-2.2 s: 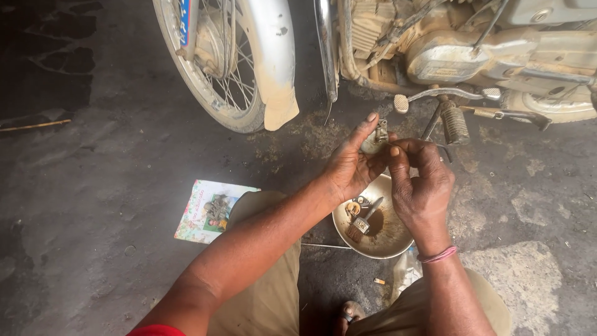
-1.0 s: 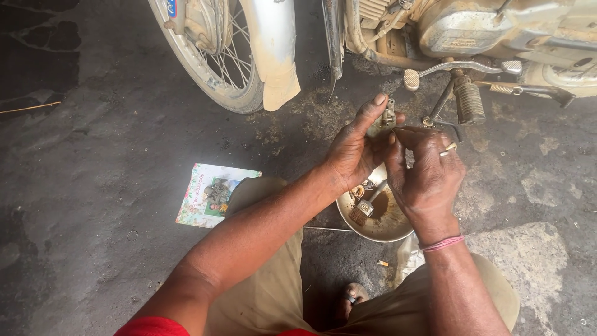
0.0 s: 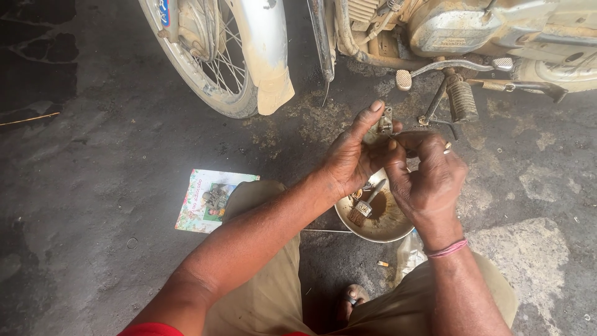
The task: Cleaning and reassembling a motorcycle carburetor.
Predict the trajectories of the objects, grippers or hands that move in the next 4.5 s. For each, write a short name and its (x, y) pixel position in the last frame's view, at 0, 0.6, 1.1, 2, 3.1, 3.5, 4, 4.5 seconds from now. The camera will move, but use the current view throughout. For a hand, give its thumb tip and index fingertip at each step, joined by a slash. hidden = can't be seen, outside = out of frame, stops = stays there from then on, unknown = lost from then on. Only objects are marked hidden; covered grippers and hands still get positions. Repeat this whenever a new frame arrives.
grey metal carburetor float bowl: (380, 127) (382, 123) (416, 86) (415, 92) (394, 87) (407, 93) stops
short thin cleaning wire: (390, 136) hidden hidden hidden hidden (423, 99) (426, 97) hidden
left hand: (373, 107)/(390, 122) (378, 102)/(392, 110) (420, 62)/(426, 67) (420, 67)/(429, 72) (396, 61)/(408, 79) (409, 70)/(420, 92) (411, 70)/(419, 79) (416, 70)/(426, 88)
right hand: (394, 143)/(404, 145) (389, 142)/(398, 140) (418, 102)/(431, 102) (431, 102)/(433, 103) (422, 123)/(414, 125) (433, 100)/(431, 98) (435, 99)/(437, 106) (435, 101)/(439, 108)

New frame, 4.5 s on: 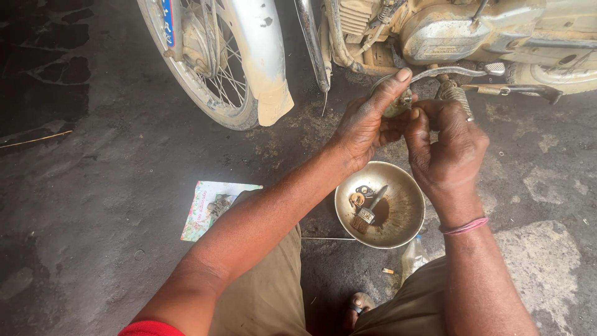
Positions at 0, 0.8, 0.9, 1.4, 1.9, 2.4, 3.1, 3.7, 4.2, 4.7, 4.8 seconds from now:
grey metal carburetor float bowl: (395, 100) (393, 99) (394, 100) (393, 94) (394, 96) (399, 108) (385, 103) (385, 102) (382, 100) stops
short thin cleaning wire: hidden hidden hidden hidden hidden (412, 119) (402, 110) (403, 118) (405, 125) stops
left hand: (396, 80)/(411, 97) (401, 86)/(409, 97) (405, 87)/(411, 104) (398, 77)/(412, 92) (406, 85)/(414, 96) (407, 87)/(416, 116) (379, 78)/(401, 102) (388, 81)/(402, 96) (400, 95)/(403, 112) (397, 86)/(406, 99) (403, 92)/(406, 97)
right hand: (415, 108)/(420, 115) (408, 116)/(420, 117) (412, 116)/(421, 118) (415, 107)/(422, 117) (420, 112)/(430, 120) (425, 118)/(419, 125) (410, 115)/(414, 111) (406, 116)/(416, 121) (415, 129)/(413, 129) (414, 122)/(419, 121) (411, 126)/(419, 129)

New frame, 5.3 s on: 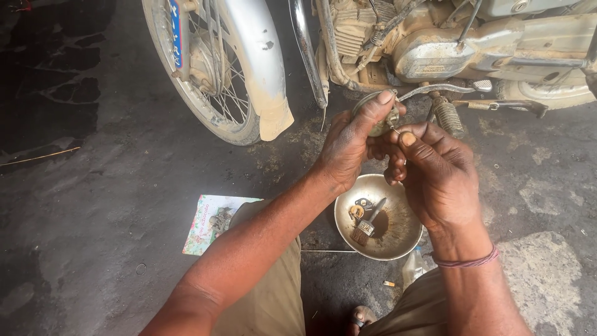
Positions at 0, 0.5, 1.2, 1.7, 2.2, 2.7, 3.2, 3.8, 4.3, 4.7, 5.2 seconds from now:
grey metal carburetor float bowl: (381, 116) (369, 111) (377, 126) (382, 138) (373, 143) (372, 146) (375, 150) (371, 154) (369, 157) (367, 150) (369, 155)
short thin cleaning wire: (396, 132) (393, 132) (388, 133) (404, 152) (416, 155) (404, 161) hidden hidden hidden (459, 171) (417, 165)
left hand: (382, 95)/(399, 112) (372, 90)/(387, 110) (373, 101)/(390, 115) (377, 150)/(391, 113) (378, 168)/(384, 118) (384, 175)/(386, 121) (376, 171)/(391, 129) (374, 171)/(392, 145) (379, 184)/(393, 152) (384, 190)/(388, 136) (365, 157)/(387, 138)
right hand: (409, 137)/(396, 138) (406, 166)/(398, 171) (392, 137)/(393, 131) (412, 157)/(413, 145) (419, 156)/(428, 151) (414, 166)/(419, 166) (403, 171)/(403, 164) (394, 180)/(391, 173) (391, 184)/(390, 184) (456, 184)/(452, 180) (418, 176)/(419, 165)

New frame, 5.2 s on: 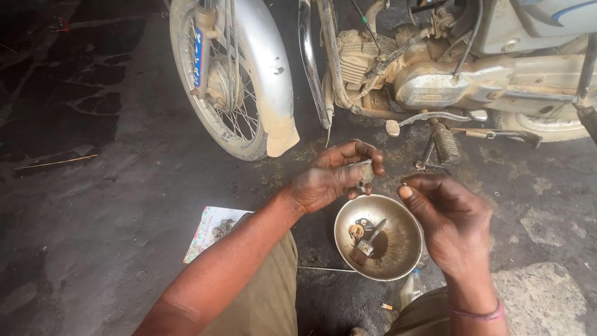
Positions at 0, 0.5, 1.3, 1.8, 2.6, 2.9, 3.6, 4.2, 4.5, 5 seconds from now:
grey metal carburetor float bowl: (361, 173) (371, 182) (355, 161) (360, 177) (357, 186) (359, 186) (362, 186) (362, 188) (358, 183) (363, 185)
short thin cleaning wire: (404, 185) (401, 177) (395, 160) (382, 175) (364, 196) (366, 191) (362, 194) (358, 197) (361, 193) (365, 185)
left hand: (357, 173)/(378, 159) (399, 182)/(405, 173) (374, 161)/(370, 153) (359, 160)/(371, 163) (357, 163)/(373, 182) (356, 163)/(372, 191) (358, 163)/(372, 184) (364, 167)/(376, 194) (358, 163)/(373, 188) (356, 162)/(374, 175)
right hand: (405, 195)/(406, 184) (409, 182)/(404, 179) (399, 167)/(396, 164) (403, 186)/(399, 174) (370, 198)/(370, 197) (369, 193)/(371, 194) (359, 202)/(362, 195) (362, 201)/(363, 196) (378, 200)/(379, 202) (370, 188)/(373, 189)

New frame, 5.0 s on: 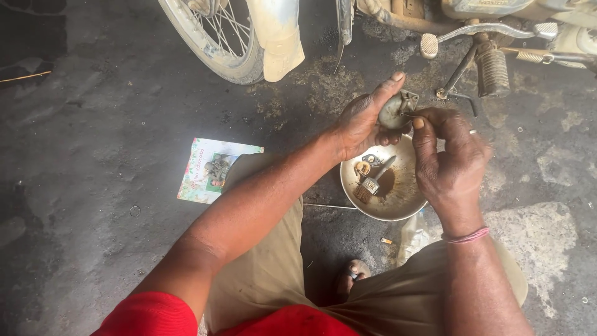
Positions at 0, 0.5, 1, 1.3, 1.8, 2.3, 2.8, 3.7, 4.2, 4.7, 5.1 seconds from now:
grey metal carburetor float bowl: (397, 110) (401, 110) (409, 107) (413, 112) (458, 89) (448, 101) (448, 123) (439, 131) (442, 136) (442, 126) (448, 133)
short thin cleaning wire: (409, 116) (418, 121) (425, 126) (423, 135) (468, 113) (509, 141) (480, 148) hidden hidden hidden hidden
left hand: (393, 78)/(413, 95) (398, 83)/(414, 116) (406, 129)/(430, 84) (416, 147)/(431, 102) (448, 131)/(483, 65) (443, 136)/(477, 75) (443, 149)/(468, 99) (433, 149)/(459, 107) (438, 153)/(463, 114) (431, 136)/(463, 110) (434, 140)/(469, 115)
right hand: (416, 120)/(419, 120) (410, 127)/(415, 122) (434, 134)/(429, 130) (442, 134)/(435, 134) (479, 123)/(472, 124) (515, 148)/(525, 140) (480, 159)/(494, 154) (461, 176)/(471, 178) (453, 177)/(462, 173) (475, 176)/(481, 175) (470, 180)/(483, 188)

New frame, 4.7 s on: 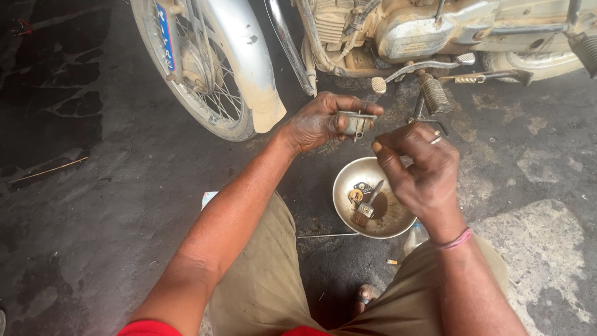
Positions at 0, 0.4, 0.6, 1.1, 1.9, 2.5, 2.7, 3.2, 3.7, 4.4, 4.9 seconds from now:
grey metal carburetor float bowl: (356, 123) (357, 125) (358, 128) (359, 130) (361, 131) (355, 125) (357, 127) (360, 131) (354, 130) (355, 129) (341, 138)
short thin cleaning wire: hidden hidden (363, 144) (359, 144) hidden hidden (362, 149) hidden hidden (371, 149) (356, 155)
left hand: (341, 126)/(375, 114) (338, 126)/(377, 115) (340, 127)/(378, 117) (342, 132)/(379, 121) (342, 130)/(381, 122) (333, 121)/(375, 117) (334, 125)/(376, 119) (340, 133)/(379, 125) (336, 136)/(375, 126) (332, 123)/(376, 122) (319, 135)/(360, 132)
right hand: (376, 147)/(378, 145) (372, 149)/(375, 149) (368, 150)/(371, 148) (366, 152)/(369, 151) (366, 162)/(364, 152) (374, 149)/(377, 158) (369, 154)/(374, 156) (364, 162)/(361, 154) (372, 147)/(373, 154) (379, 148)/(385, 162) (364, 164)/(370, 165)

